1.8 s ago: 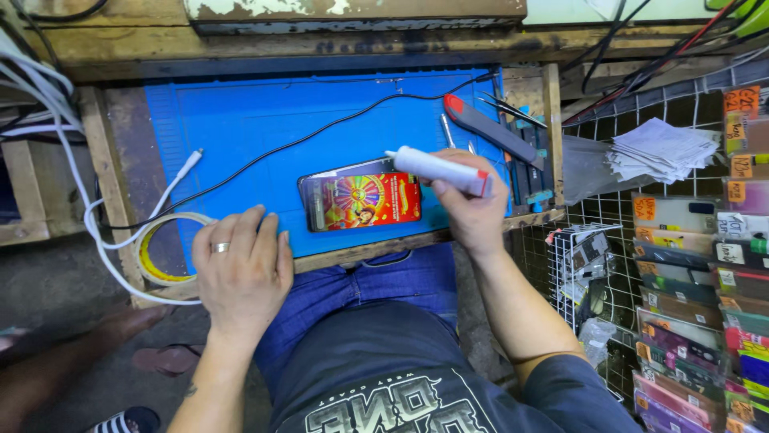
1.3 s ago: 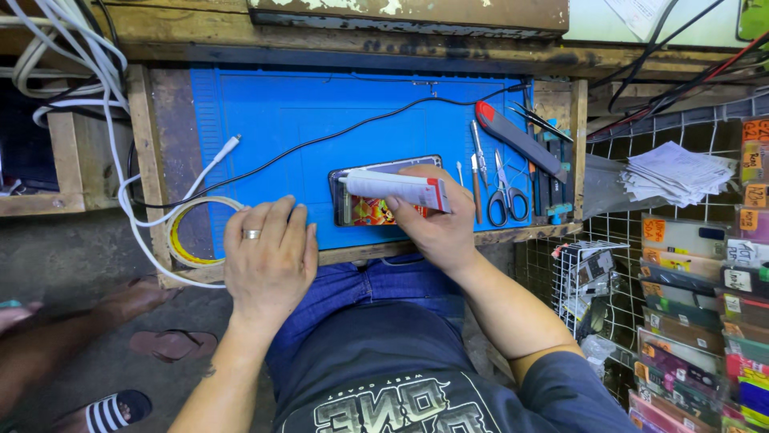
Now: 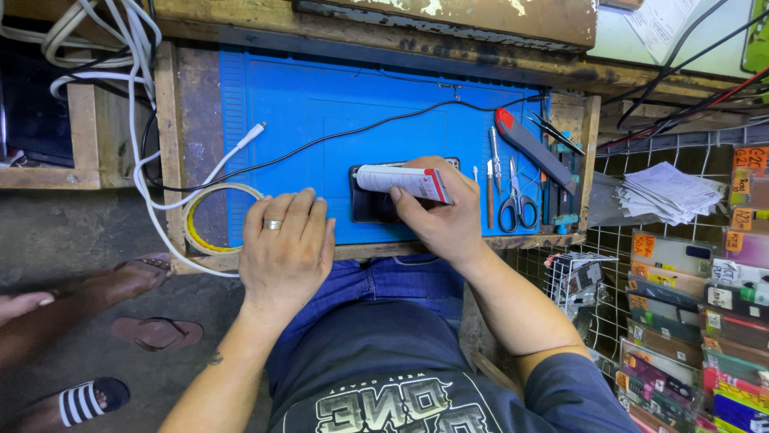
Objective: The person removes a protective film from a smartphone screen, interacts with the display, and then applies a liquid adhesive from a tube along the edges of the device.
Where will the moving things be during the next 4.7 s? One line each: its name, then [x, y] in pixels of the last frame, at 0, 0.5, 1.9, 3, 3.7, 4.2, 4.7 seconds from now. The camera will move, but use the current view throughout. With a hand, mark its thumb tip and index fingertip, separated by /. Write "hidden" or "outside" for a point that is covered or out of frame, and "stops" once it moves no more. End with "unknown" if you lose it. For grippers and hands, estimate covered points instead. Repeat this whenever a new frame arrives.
white adhesive tube with red end: [401, 182] [400, 183] [466, 185] [400, 183] [402, 180] [409, 179] [415, 178]
right hand: [395, 192]/[404, 173] [393, 193]/[402, 178] [459, 197]/[475, 178] [396, 197]/[399, 172] [397, 194]/[400, 174] [403, 192]/[410, 171] [409, 191]/[417, 170]

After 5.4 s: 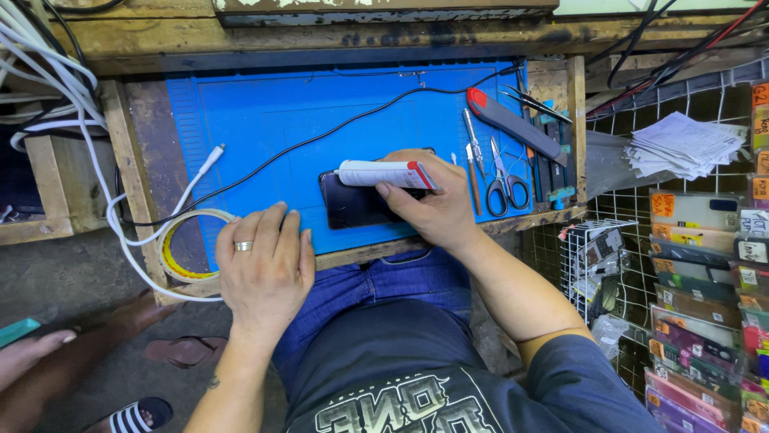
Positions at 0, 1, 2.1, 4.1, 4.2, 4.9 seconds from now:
white adhesive tube with red end: [384, 174] [392, 175] [419, 167] [408, 171] [410, 171] [425, 169]
right hand: [382, 188]/[384, 166] [389, 187]/[393, 165] [415, 179]/[419, 160] [404, 183]/[410, 162] [405, 184]/[411, 161] [421, 180]/[425, 160]

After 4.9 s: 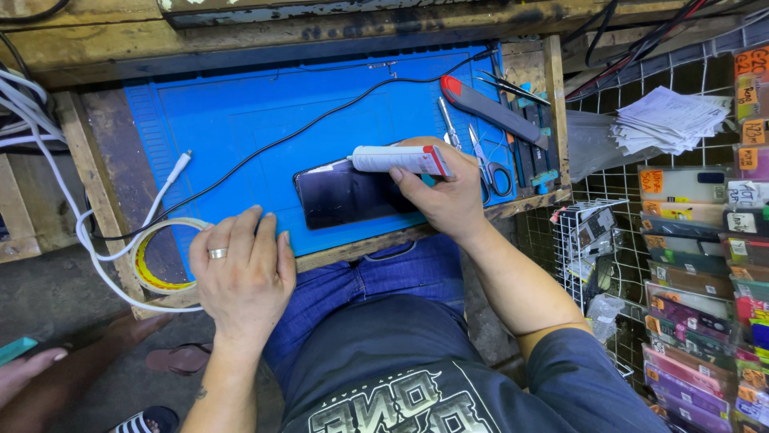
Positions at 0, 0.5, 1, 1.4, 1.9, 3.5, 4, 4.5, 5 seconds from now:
white adhesive tube with red end: [398, 160] [437, 149] [469, 170] [420, 183] [407, 187] [413, 184] [423, 183] [420, 181] [434, 179]
right hand: [395, 171]/[397, 151] [432, 160]/[440, 140] [461, 179]/[479, 163] [413, 196]/[432, 174] [400, 198]/[416, 179] [406, 195]/[421, 174] [415, 191]/[430, 173] [416, 191]/[429, 173] [427, 188]/[442, 171]

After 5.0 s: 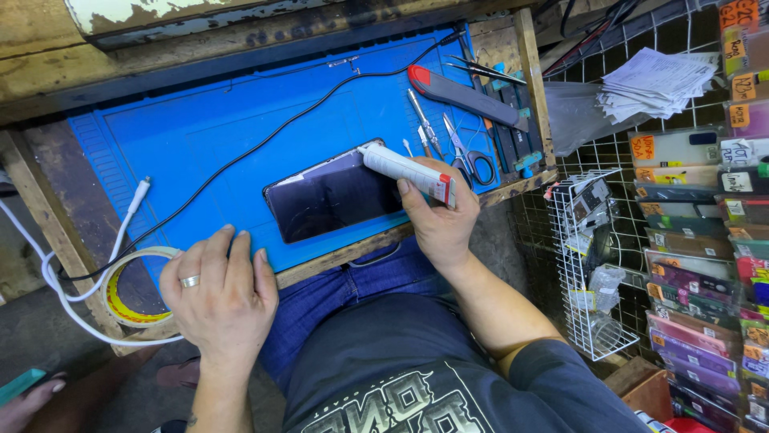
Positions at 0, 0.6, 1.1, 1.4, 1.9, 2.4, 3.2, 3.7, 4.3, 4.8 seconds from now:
white adhesive tube with red end: [407, 172] [411, 170] [424, 170] [419, 170] [432, 166] [427, 168] [432, 167] [435, 170] [439, 176] [438, 176]
right hand: [402, 182]/[415, 163] [406, 181]/[419, 162] [418, 179]/[432, 160] [414, 180]/[426, 160] [427, 174]/[441, 157] [421, 178]/[437, 160] [425, 177]/[441, 160] [428, 179]/[443, 164] [432, 185]/[447, 168] [431, 185]/[446, 168]

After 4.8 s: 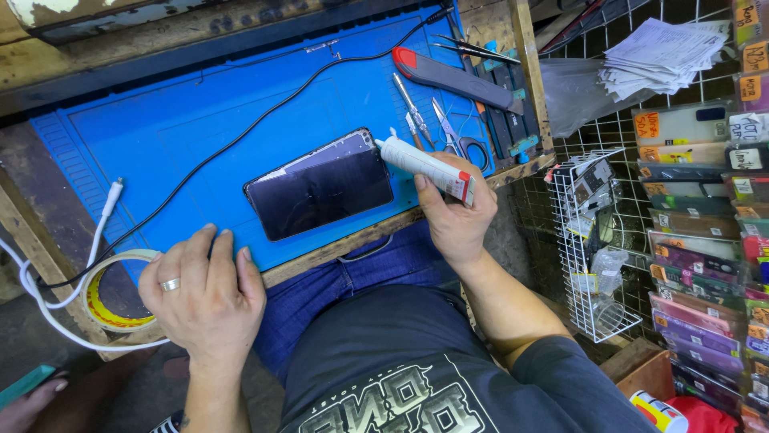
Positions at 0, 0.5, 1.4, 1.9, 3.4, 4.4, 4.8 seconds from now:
white adhesive tube with red end: [427, 167] [432, 173] [475, 161] [429, 184] [465, 143] [448, 149] [446, 149]
smartphone screen panel: [320, 194] [320, 194] [320, 194] [324, 188] [327, 147] stops
left hand: [241, 249]/[226, 238] [241, 248]/[227, 237] [245, 250]/[232, 234] [324, 233]/[311, 193] [352, 179]/[322, 137] stops
right hand: [419, 177]/[435, 159] [424, 181]/[440, 162] [480, 172]/[476, 145] [438, 184]/[420, 164] [486, 145]/[459, 134] [445, 157]/[456, 139] [443, 158]/[451, 142]

